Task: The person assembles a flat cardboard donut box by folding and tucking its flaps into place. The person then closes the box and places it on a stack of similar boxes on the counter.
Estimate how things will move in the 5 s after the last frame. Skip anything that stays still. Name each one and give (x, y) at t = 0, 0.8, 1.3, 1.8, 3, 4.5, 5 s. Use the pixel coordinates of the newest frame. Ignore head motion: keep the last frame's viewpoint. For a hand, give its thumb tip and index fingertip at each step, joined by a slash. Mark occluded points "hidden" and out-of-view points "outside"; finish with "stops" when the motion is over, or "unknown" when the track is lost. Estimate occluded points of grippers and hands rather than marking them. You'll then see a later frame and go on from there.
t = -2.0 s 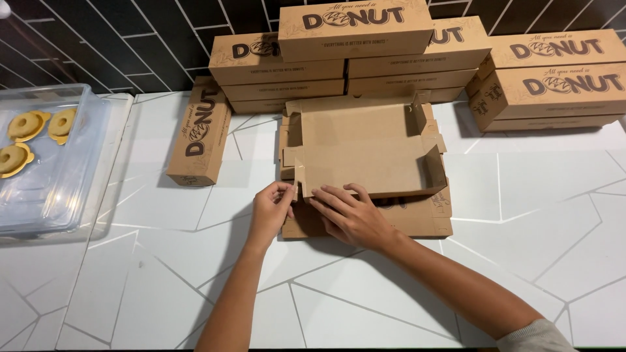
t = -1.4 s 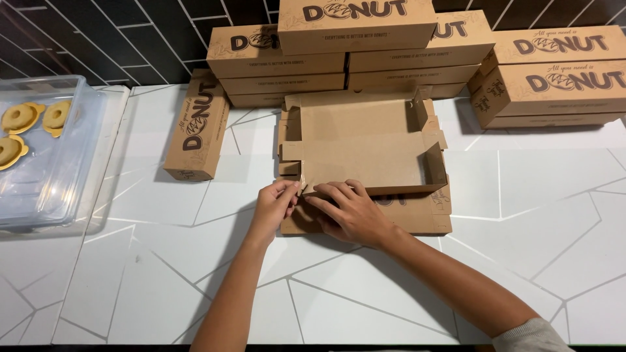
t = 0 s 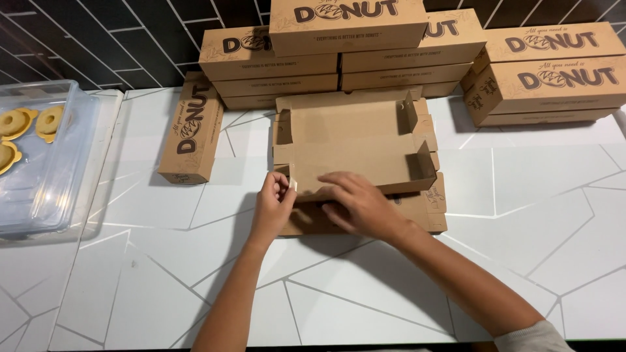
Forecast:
brown cardboard donut box: (352, 147) (348, 155) (346, 156) (354, 156) (352, 158) (336, 165) (337, 166)
left hand: (291, 189)/(286, 186) (281, 170)/(283, 160) (302, 157)/(275, 149) (300, 169)/(276, 140) (279, 157)/(275, 145) (401, 170)/(396, 168) (398, 171)/(398, 158)
right hand: (325, 208)/(321, 194) (420, 145)/(421, 143) (403, 144)/(410, 144) (406, 142)/(409, 137) (411, 158)/(411, 161) (405, 169)/(400, 155) (403, 169)/(397, 153)

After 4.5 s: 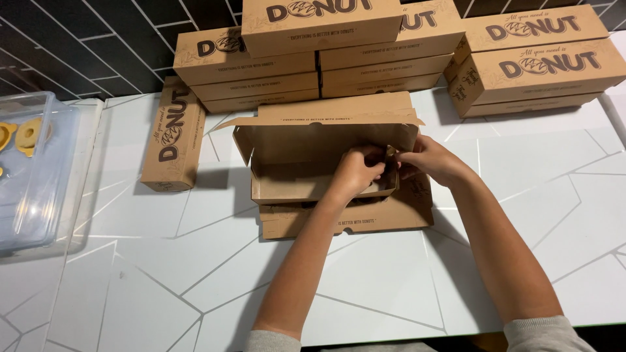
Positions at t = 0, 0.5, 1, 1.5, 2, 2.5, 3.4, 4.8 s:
brown cardboard donut box: (326, 161) (327, 162) (326, 159) (328, 156) (329, 156) (328, 157) (349, 151) (356, 152)
left hand: (390, 163)/(386, 161) (387, 164)/(387, 152) (388, 161)/(386, 150) (389, 163)/(387, 153) (388, 158)/(387, 149) (388, 159)/(385, 148) (273, 155)/(264, 161) (279, 158)/(274, 157)
right hand: (395, 162)/(390, 148) (393, 162)/(387, 146) (389, 159)/(386, 143) (392, 158)/(390, 144) (392, 154)/(391, 143) (396, 155)/(391, 139) (408, 151)/(407, 133) (299, 171)/(295, 149)

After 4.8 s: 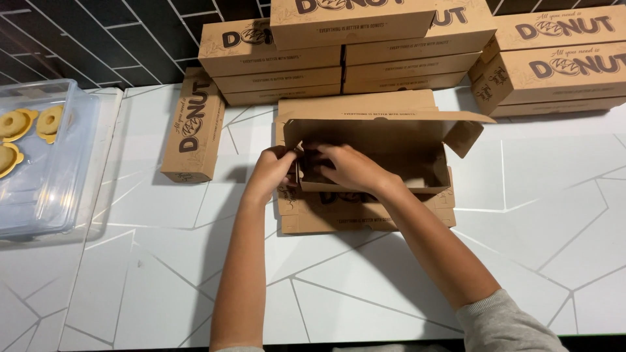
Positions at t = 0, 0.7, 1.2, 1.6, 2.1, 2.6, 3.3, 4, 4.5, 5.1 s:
brown cardboard donut box: (375, 153) (373, 145) (368, 143) (347, 149) (349, 142) (339, 142) (327, 128) (320, 126) stops
left hand: (296, 156)/(290, 155) (305, 156)/(296, 151) (301, 159)/(287, 149) (279, 154)/(265, 143) (267, 143)/(262, 140) (430, 111)/(422, 137) (405, 135)/(392, 145) (401, 129)/(388, 130) (401, 128)/(391, 134) (401, 129)/(395, 128)
right hand: (318, 169)/(313, 147) (315, 171)/(314, 151) (317, 163)/(309, 150) (447, 121)/(441, 110) (437, 125)/(430, 93) (421, 120)/(428, 117) (419, 131)/(415, 121) (405, 128)/(403, 122) stops

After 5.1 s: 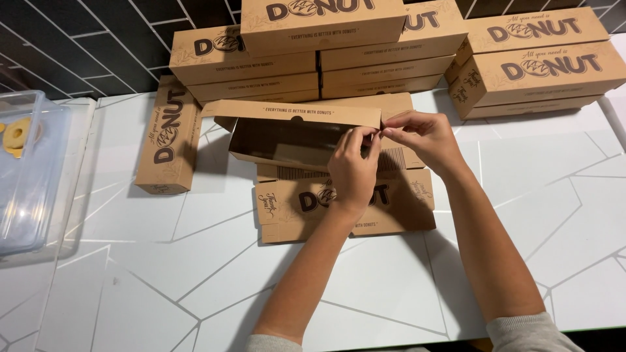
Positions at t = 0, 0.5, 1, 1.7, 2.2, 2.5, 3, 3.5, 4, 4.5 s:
brown cardboard donut box: (300, 135) (313, 136) (350, 127) (358, 127) (371, 117) (374, 117) (385, 110) (380, 108) stops
left hand: (378, 134)/(373, 133) (378, 145)/(388, 130) (273, 127)/(243, 102) (275, 129)/(271, 119) (282, 129)/(284, 123) (292, 139)/(293, 123) (299, 131)/(304, 124) (300, 127)/(302, 124) stops
right hand: (384, 135)/(385, 126) (388, 137)/(388, 103) (429, 114)/(432, 86) (316, 136)/(301, 107) (308, 116)/(300, 116) (308, 122)/(309, 140) (321, 133)/(325, 136) (312, 133)/(317, 121) (315, 132)/(320, 123) (317, 129)/(314, 121)

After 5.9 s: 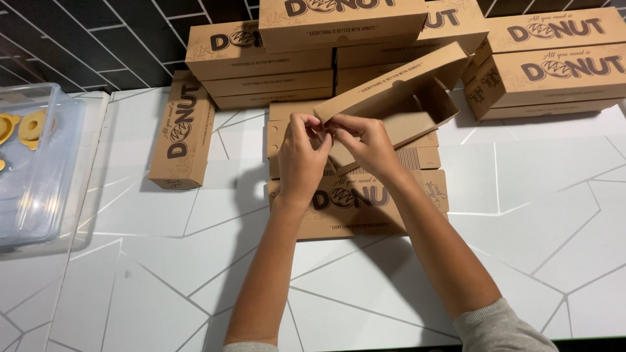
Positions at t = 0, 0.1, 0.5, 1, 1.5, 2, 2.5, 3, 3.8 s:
brown cardboard donut box: (389, 106) (382, 105) (357, 124) (358, 129) (352, 130) (345, 131) (345, 127) stops
left hand: (326, 135)/(314, 125) (322, 131)/(307, 125) (276, 126)/(272, 106) (289, 141)/(293, 117) (304, 140)/(279, 125) (279, 118)/(267, 121) (283, 113)/(266, 119) (304, 140)/(268, 108) (314, 160)/(287, 118)
right hand: (332, 129)/(323, 117) (333, 133)/(319, 116) (424, 107)/(450, 74) (433, 135)/(419, 101) (416, 130)/(419, 103) (411, 150)/(408, 99) (417, 126)/(412, 93) (419, 125)/(412, 92) (411, 128)/(408, 116)

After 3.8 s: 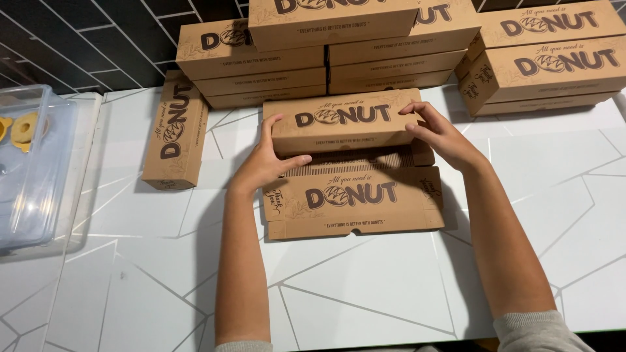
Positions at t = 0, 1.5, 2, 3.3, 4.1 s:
brown cardboard donut box: (341, 124) (178, 86) (123, 130) (132, 128) (132, 128)
left hand: (310, 159)/(283, 117) (117, 148)/(121, 144) (107, 175)/(88, 174) (334, 233)/(333, 202) (335, 234)/(333, 199)
right hand: (407, 126)/(404, 114) (438, 102)/(426, 108) (444, 101)/(431, 114) (382, 229)/(377, 202) (378, 228)/(370, 196)

